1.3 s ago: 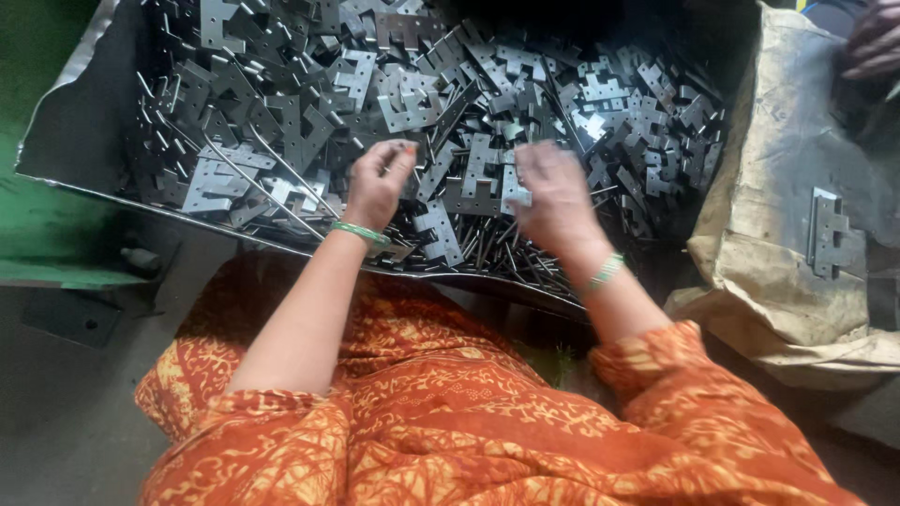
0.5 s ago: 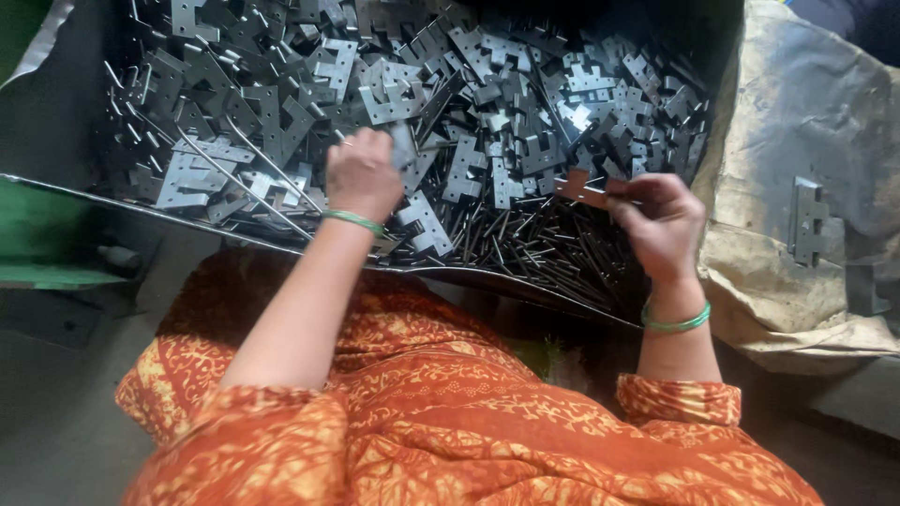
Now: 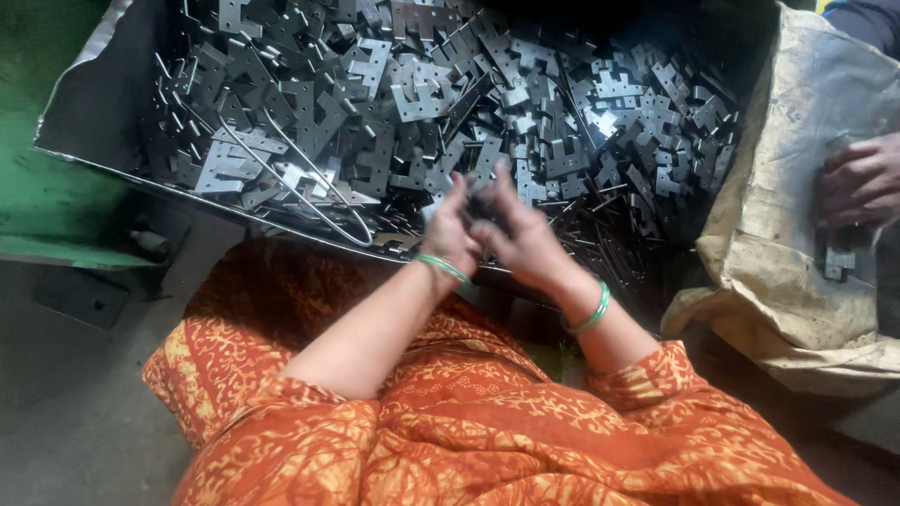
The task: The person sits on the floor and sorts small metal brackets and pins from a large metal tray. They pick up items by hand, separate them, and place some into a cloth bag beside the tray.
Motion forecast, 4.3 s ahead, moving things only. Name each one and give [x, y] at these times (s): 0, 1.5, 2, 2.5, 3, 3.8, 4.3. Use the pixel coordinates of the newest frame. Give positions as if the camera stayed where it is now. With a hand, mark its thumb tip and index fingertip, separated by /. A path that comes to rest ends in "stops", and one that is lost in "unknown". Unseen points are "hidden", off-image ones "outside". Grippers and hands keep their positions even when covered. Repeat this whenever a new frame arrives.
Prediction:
notched steel hinge leaf: hidden [472, 110] [447, 162] [504, 247] [556, 177] [849, 246] hidden
notched steel hinge leaf: hidden [594, 188] [610, 166] [532, 239] [566, 186] [881, 254] hidden
notched steel hinge leaf: hidden hidden hidden hidden hidden [474, 174] [492, 168]
notched steel hinge leaf: hidden hidden hidden hidden hidden [546, 187] [594, 189]
left hand: [459, 179]/[481, 174] [470, 159]/[481, 149] [446, 123]/[463, 132] [503, 201]/[530, 220] [550, 198]/[548, 189] [482, 175]/[480, 172] [503, 183]/[511, 157]
right hand: [487, 226]/[499, 159] [607, 212]/[605, 185] [613, 195]/[623, 158] [554, 259]/[537, 248] [582, 205]/[576, 175] [551, 210]/[550, 188] [610, 190]/[613, 190]

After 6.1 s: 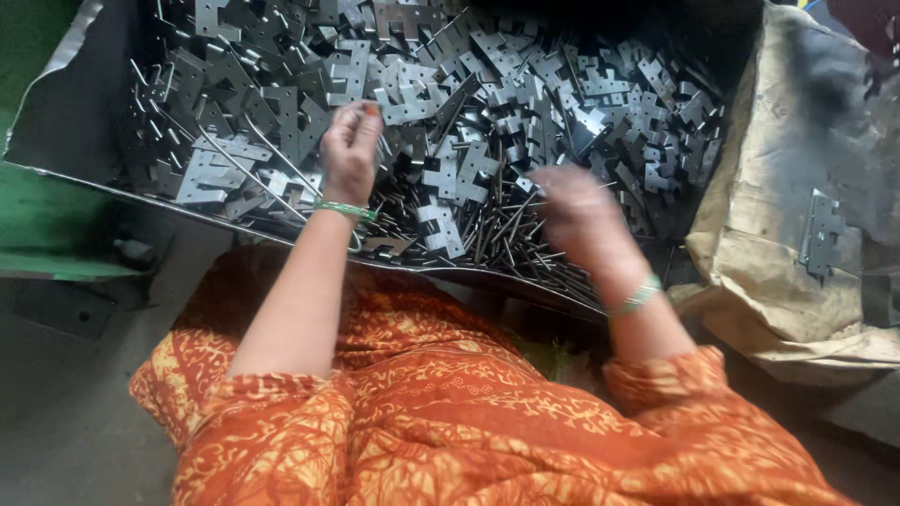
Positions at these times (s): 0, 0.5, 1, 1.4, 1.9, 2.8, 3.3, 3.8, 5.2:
notched steel hinge leaf: [440, 228] [440, 228] [436, 217] [514, 230] [555, 204] [724, 213] [831, 218] [831, 218] hidden
notched steel hinge leaf: hidden hidden hidden [405, 194] [392, 147] [652, 188] [815, 213] [815, 213] hidden
notched steel hinge leaf: hidden hidden hidden hidden hidden hidden hidden [368, 122] [810, 159]
notched steel hinge leaf: hidden hidden hidden hidden hidden hidden hidden [549, 146] [824, 156]
left hand: [376, 113]/[380, 125] [401, 206]/[394, 198] [388, 195]/[388, 201] [392, 198]/[392, 196] [393, 153]/[398, 151] [371, 165]/[350, 119] [403, 180]/[411, 157] [401, 167]/[399, 116] [399, 218]/[398, 218]
right hand: [555, 210]/[548, 182] [466, 216]/[469, 210] [461, 232]/[447, 218] [541, 224]/[538, 211] [577, 190]/[585, 162] [790, 187]/[813, 150] [538, 168]/[554, 151] [546, 156]/[553, 150] [792, 190]/[834, 154]

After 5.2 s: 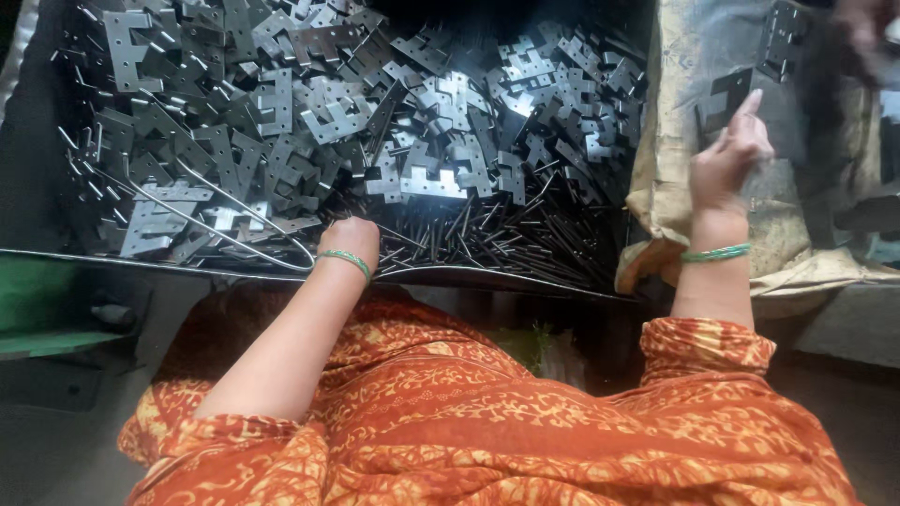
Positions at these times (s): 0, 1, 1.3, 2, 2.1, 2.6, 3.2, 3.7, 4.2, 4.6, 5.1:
notched steel hinge leaf: [723, 104] [719, 150] [719, 150] [719, 150] [719, 150] hidden hidden hidden hidden hidden hidden
notched steel hinge leaf: [734, 98] [732, 157] [732, 157] [732, 157] [732, 157] hidden hidden hidden hidden hidden hidden
notched steel hinge leaf: hidden [486, 178] [534, 165] [457, 204] [481, 199] [627, 197] [832, 193] hidden hidden hidden hidden
notched steel hinge leaf: hidden [406, 216] [406, 190] [447, 197] [474, 191] [617, 183] [819, 172] hidden hidden hidden hidden
notched steel hinge leaf: hidden hidden hidden hidden hidden hidden [305, 263] [134, 399] [145, 400] [160, 393] [150, 400]
left hand: [361, 241]/[362, 241] [411, 221]/[414, 203] [409, 209]/[414, 193] [384, 186]/[348, 165] [355, 161]/[305, 125] [338, 164]/[339, 162] [277, 267]/[268, 257] [29, 392]/[70, 353] [56, 406]/[88, 362] [103, 398]/[112, 380] [102, 395]/[114, 375]
right hand: [734, 135]/[762, 92] [481, 178]/[478, 165] [564, 154]/[569, 132] [471, 217]/[458, 183] [498, 217]/[485, 186] [740, 167]/[764, 119] [560, 189]/[548, 167] [470, 255]/[478, 248] [470, 247]/[474, 241] [468, 250]/[469, 236] [457, 241]/[455, 224]

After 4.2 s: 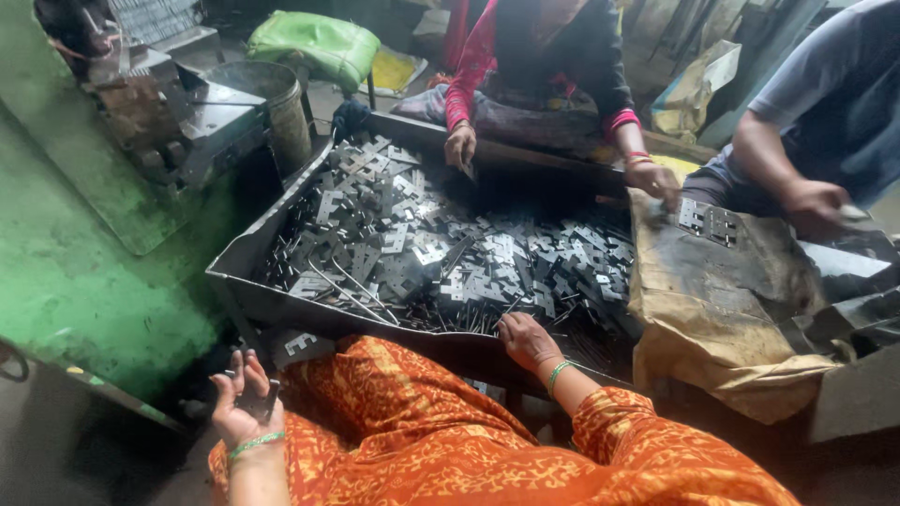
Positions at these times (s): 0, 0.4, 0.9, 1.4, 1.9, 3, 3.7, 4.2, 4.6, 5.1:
notched steel hinge leaf: [256, 398] [256, 404] [239, 416] [232, 442] [264, 466] [334, 295] hidden hidden hidden [451, 299]
left hand: [214, 375]/[238, 358] [230, 391]/[239, 382] [227, 392]/[239, 381] [194, 426]/[211, 408] [226, 434]/[239, 424] [333, 288]/[348, 286] [430, 275]/[441, 275] unknown
right hand: [501, 328]/[504, 327] [500, 330]/[501, 324] [493, 322]/[492, 311] [422, 369]/[428, 364] [460, 381]/[457, 380] [560, 323]/[565, 306] [559, 308]/[563, 303] [573, 290]/[558, 270] [519, 258]/[515, 246] [597, 323]/[596, 314]

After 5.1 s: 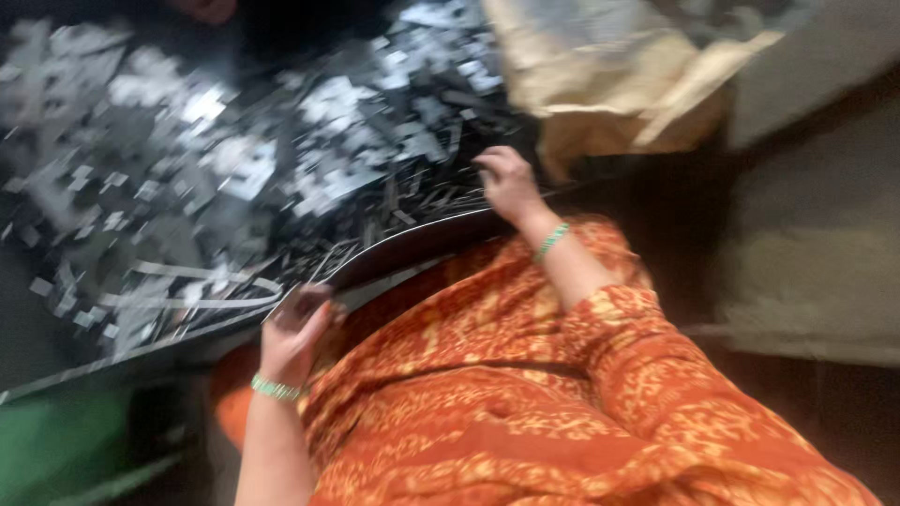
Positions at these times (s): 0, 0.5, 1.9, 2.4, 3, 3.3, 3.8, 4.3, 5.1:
notched steel hinge leaf: [307, 304] [369, 242] [355, 242] [517, 9] [557, 32] [557, 32] hidden hidden hidden
notched steel hinge leaf: hidden [413, 162] [418, 179] [529, 2] [577, 29] [577, 29] hidden hidden hidden
notched steel hinge leaf: hidden hidden hidden hidden [169, 182] [93, 258] [295, 256] [301, 248] [484, 80]
notched steel hinge leaf: hidden hidden hidden hidden hidden hidden [433, 147] [302, 249] [541, 56]
left hand: [324, 309]/[322, 292] [388, 252]/[372, 233] [358, 218]/[372, 208] [308, 206]/[272, 171] [230, 199]/[213, 187] [233, 251]/[205, 216] [343, 263]/[340, 256] [310, 233]/[356, 215] [286, 256]/[275, 249]
right hand: [488, 164]/[482, 153] [440, 205]/[418, 171] [438, 195]/[428, 147] [551, 39]/[546, 15] [385, 198]/[328, 196] [376, 185]/[368, 180] [499, 127]/[506, 110] [385, 248]/[361, 217] [542, 61]/[536, 58]

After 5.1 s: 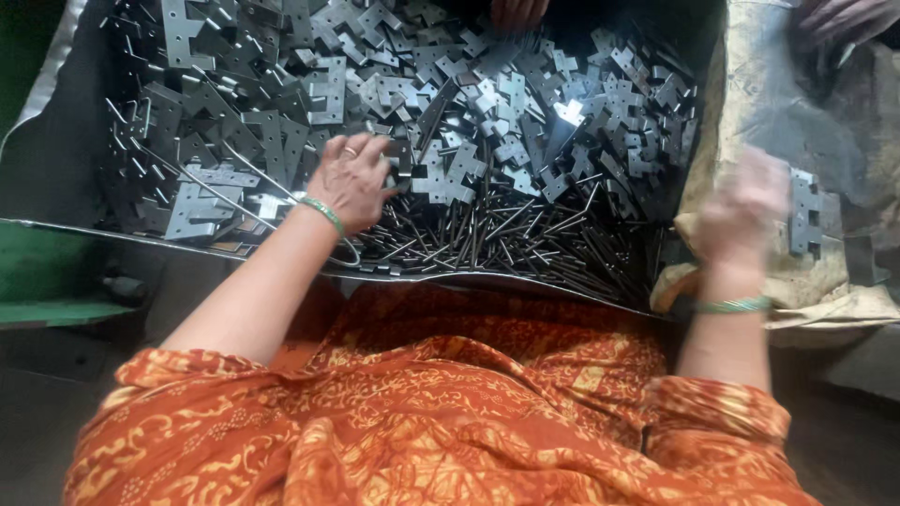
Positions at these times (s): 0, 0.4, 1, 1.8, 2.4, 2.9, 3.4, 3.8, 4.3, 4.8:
notched steel hinge leaf: [392, 157] [307, 122] [425, 214] [423, 224] [768, 172] [791, 183] [816, 195] stops
notched steel hinge leaf: hidden [432, 165] [439, 151] [448, 225] [785, 174] [807, 191] [829, 209] stops
notched steel hinge leaf: hidden hidden hidden hidden hidden hidden [363, 168] [379, 173] [394, 178] [467, 216]
notched steel hinge leaf: hidden hidden hidden hidden hidden hidden hidden hidden [612, 217] [484, 245]
left hand: [384, 183]/[377, 170] [295, 88]/[311, 86] [418, 207]/[417, 209] [435, 174]/[457, 180] [369, 140]/[367, 112] [401, 162]/[400, 162] [371, 175]/[366, 123] [437, 228]/[426, 205] [401, 206]/[407, 205] [488, 195]/[499, 212]
right hand: [734, 176]/[730, 169] [448, 204]/[448, 165] [488, 171]/[466, 153] [449, 244]/[435, 202] [748, 192]/[769, 157] [831, 188]/[852, 143] [577, 197]/[560, 160] [554, 190]/[551, 155] [639, 225]/[636, 222] [492, 253]/[484, 218]

